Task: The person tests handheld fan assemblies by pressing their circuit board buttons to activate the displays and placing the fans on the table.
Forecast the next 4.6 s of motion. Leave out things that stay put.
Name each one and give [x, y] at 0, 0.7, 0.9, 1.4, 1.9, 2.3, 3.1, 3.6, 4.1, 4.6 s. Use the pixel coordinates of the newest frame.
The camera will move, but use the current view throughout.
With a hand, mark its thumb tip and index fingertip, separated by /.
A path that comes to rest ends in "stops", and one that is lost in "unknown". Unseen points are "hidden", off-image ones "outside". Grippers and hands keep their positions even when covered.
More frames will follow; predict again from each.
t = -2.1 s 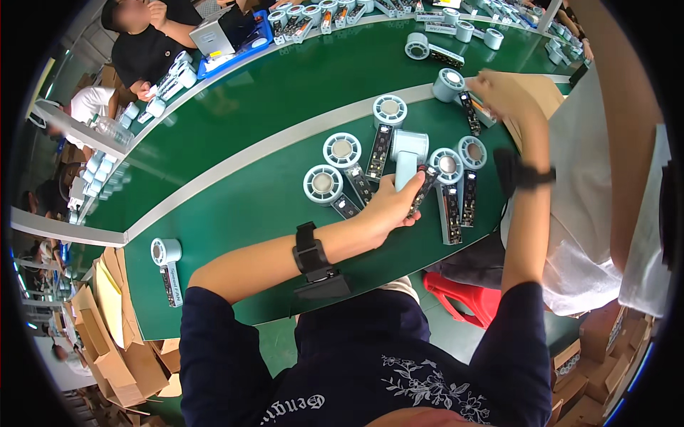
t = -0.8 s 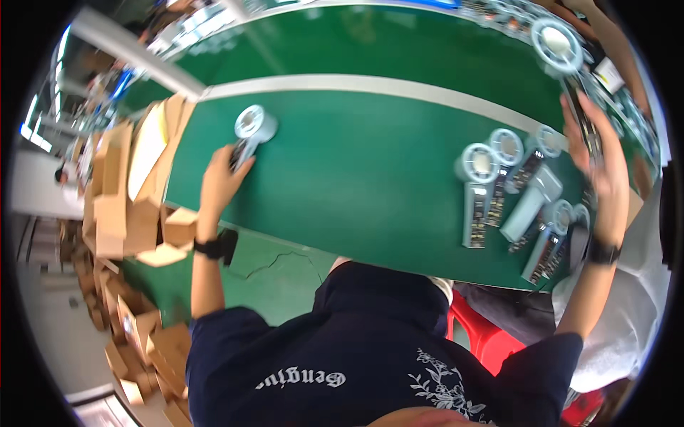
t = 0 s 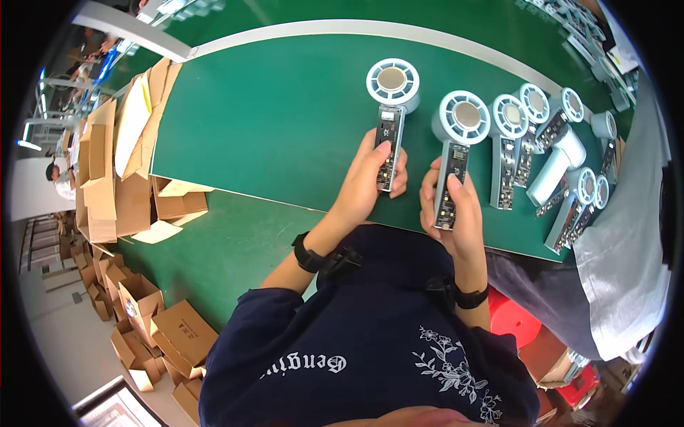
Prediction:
light blue handheld fan with exposed circuit board: [390, 120] [414, 135] [417, 135] [419, 135] [420, 133] [416, 134] [410, 134] [404, 134] [399, 136] [380, 132]
light blue handheld fan with exposed circuit board: [457, 153] [465, 157] [467, 155] [467, 154] [467, 152] [466, 154] [460, 154] [456, 155] [467, 150] [521, 169]
left hand: [380, 141]/[399, 131] [408, 163]/[419, 142] [407, 163]/[418, 141] [412, 164]/[419, 140] [412, 163]/[418, 138] [410, 164]/[418, 140] [407, 161]/[414, 142] [399, 158]/[412, 140] [393, 152]/[414, 138] [379, 152]/[383, 125]
right hand: [456, 171]/[432, 163] [462, 178]/[441, 163] [462, 178]/[442, 162] [462, 175]/[442, 162] [462, 174]/[441, 162] [460, 177]/[439, 163] [461, 172]/[435, 165] [454, 177]/[432, 168] [467, 160]/[442, 169] [517, 176]/[493, 177]

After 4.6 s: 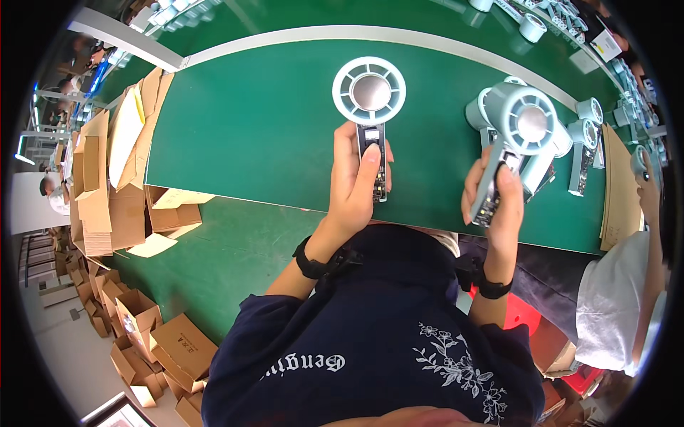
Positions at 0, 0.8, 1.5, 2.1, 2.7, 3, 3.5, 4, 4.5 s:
light blue handheld fan with exposed circuit board: [371, 128] [518, 124] [546, 113] [536, 127] stops
light blue handheld fan with exposed circuit board: [510, 155] [574, 215] [568, 200] stops
light blue handheld fan with exposed circuit board: hidden [536, 15] [536, 15] [536, 15] outside outside outside outside [384, 32]
light blue handheld fan with exposed circuit board: hidden [627, 112] [627, 112] [627, 112] [598, 88] [591, 85] [582, 88] [577, 58] [527, 43]
left hand: [370, 147]/[373, 121] [516, 137]/[517, 138] [556, 119]/[550, 140] [523, 87]/[522, 90] outside outside [426, 5]/outside [436, 10]/[417, 12] [377, 65]/[364, 78]
right hand: [507, 162]/[483, 166] [580, 224]/[560, 220] [572, 200]/[554, 207] [619, 122]/[618, 142] [593, 92]/[594, 87] [591, 94]/[584, 77] [578, 88]/[583, 93] [564, 60]/[561, 43] [533, 45]/[539, 46]

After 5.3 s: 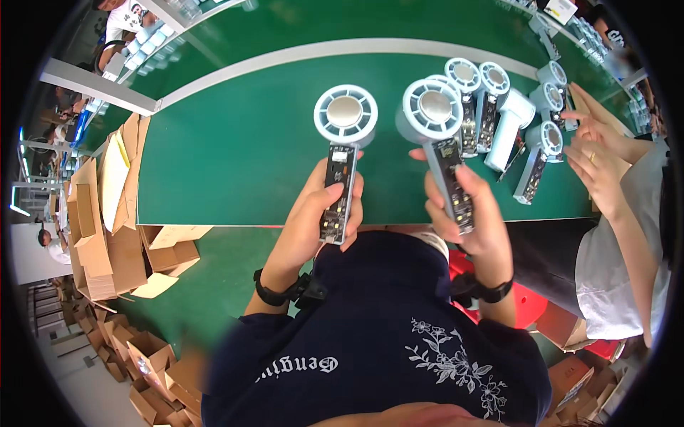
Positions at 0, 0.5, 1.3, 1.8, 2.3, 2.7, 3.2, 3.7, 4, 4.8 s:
light blue handheld fan with exposed circuit board: [342, 155] [354, 154] [343, 144] [343, 146] [354, 139] [353, 137] [355, 139] [355, 132] [352, 125] [338, 122]
light blue handheld fan with exposed circuit board: [441, 148] [412, 157] [397, 144] [399, 148] [522, 119] [628, 115] [636, 123] [587, 132] stops
light blue handheld fan with exposed circuit board: hidden hidden hidden hidden [523, 12] [523, 12] [523, 12] [523, 12] [523, 12] outside
left hand: [336, 178]/[359, 154] [358, 176]/[363, 155] [356, 176]/[360, 154] [354, 178]/[361, 158] [340, 168]/[354, 147] [334, 154]/[351, 140] [333, 155]/[347, 139] [335, 156]/[348, 139] [339, 158]/[349, 141] [347, 156]/[357, 140]
right hand: [460, 161]/[417, 155] [415, 180]/[390, 158] [403, 171]/[384, 146] [402, 177]/[382, 153] [513, 151]/[487, 124] [617, 125]/[603, 105] [629, 126]/[618, 111] [577, 132]/[574, 138] [567, 94]/[582, 108] outside/[439, 13]

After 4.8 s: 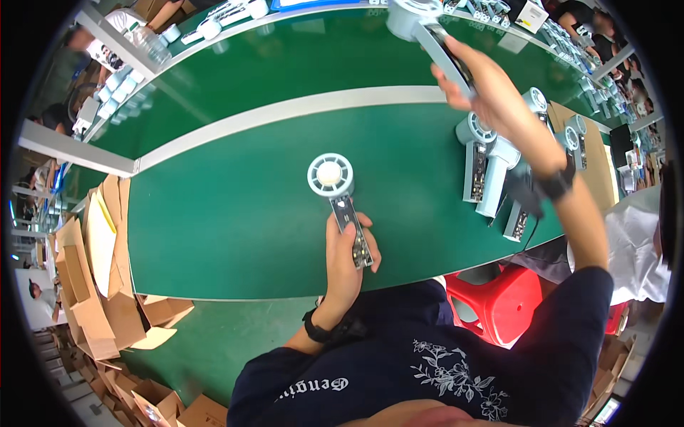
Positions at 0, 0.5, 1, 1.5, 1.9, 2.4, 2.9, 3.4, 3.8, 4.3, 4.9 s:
light blue handheld fan with exposed circuit board: [341, 205] [348, 199] [346, 203] [349, 205] [349, 204] [351, 204] stops
light blue handheld fan with exposed circuit board: [433, 43] [419, 212] [403, 204] [402, 206] [401, 207] [402, 209] [401, 211] [402, 212] [400, 216] [405, 222] [406, 225]
left hand: [347, 224]/[352, 201] [353, 222]/[358, 194] [357, 225]/[355, 192] [360, 230]/[356, 194] [360, 230]/[358, 196] [361, 230]/[358, 200] [360, 229]/[360, 204] [358, 230]/[360, 197] [358, 230]/[361, 200] [355, 223]/[364, 201] [357, 223]/[364, 202]
right hand: [445, 42]/[432, 57] [430, 227]/[399, 219] [411, 223]/[391, 201] [413, 224]/[393, 203] [410, 223]/[391, 202] [407, 223]/[393, 199] [407, 224]/[393, 201] [405, 223]/[392, 202] [410, 221]/[393, 205] [412, 217]/[393, 219] [409, 218]/[394, 221]

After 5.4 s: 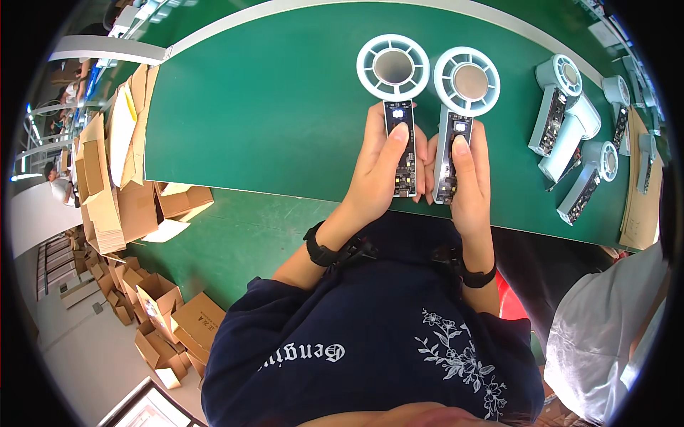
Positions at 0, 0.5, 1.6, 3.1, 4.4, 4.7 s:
light blue handheld fan with exposed circuit board: [398, 110] [396, 109] [522, 91] [549, 64] stops
light blue handheld fan with exposed circuit board: [460, 121] [457, 119] [603, 199] [604, 192] stops
left hand: [397, 124]/[413, 106] [395, 122]/[412, 105] [519, 99]/[495, 89] [649, 208]/[633, 235] outside outside
right hand: [463, 138]/[444, 137] [460, 137]/[443, 126] [596, 196]/[587, 203] unknown

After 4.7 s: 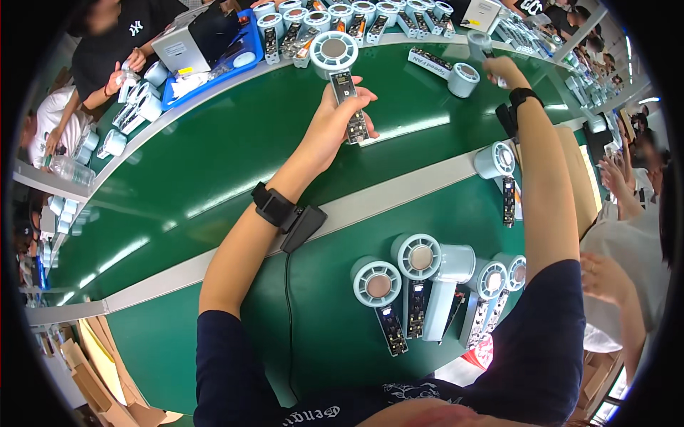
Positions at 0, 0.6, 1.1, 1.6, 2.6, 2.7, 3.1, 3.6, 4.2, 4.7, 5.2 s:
light blue handheld fan with exposed circuit board: [342, 82] [309, 119] outside outside [282, 384] [281, 383] [285, 376] [301, 355] [300, 353] [303, 342] [295, 361]
light blue handheld fan with exposed circuit board: [486, 54] [392, 67] [208, 339] [264, 333] [328, 365] [329, 364] [328, 361] [344, 326] [343, 327] [347, 320] [341, 351]
light blue handheld fan with exposed circuit board: [447, 72] [442, 91] [261, 309] [247, 367] stops
left hand: [368, 97]/[361, 85] [329, 153]/[326, 117] outside/[252, 410] outside/[222, 402] [299, 400]/[285, 369] [298, 400]/[285, 369] [300, 400]/[286, 361] [319, 380]/[290, 351] [319, 378]/[290, 346] [322, 377]/[298, 343] [308, 388]/[296, 358]
right hand: [479, 65]/[486, 73] [410, 79]/[408, 56] [226, 305]/[209, 294] [273, 362]/[273, 329] [344, 381]/[325, 367] [345, 381]/[326, 367] [342, 379]/[323, 363] [361, 346]/[345, 324] [359, 346]/[342, 327] [363, 337]/[344, 322] [350, 368]/[335, 356]

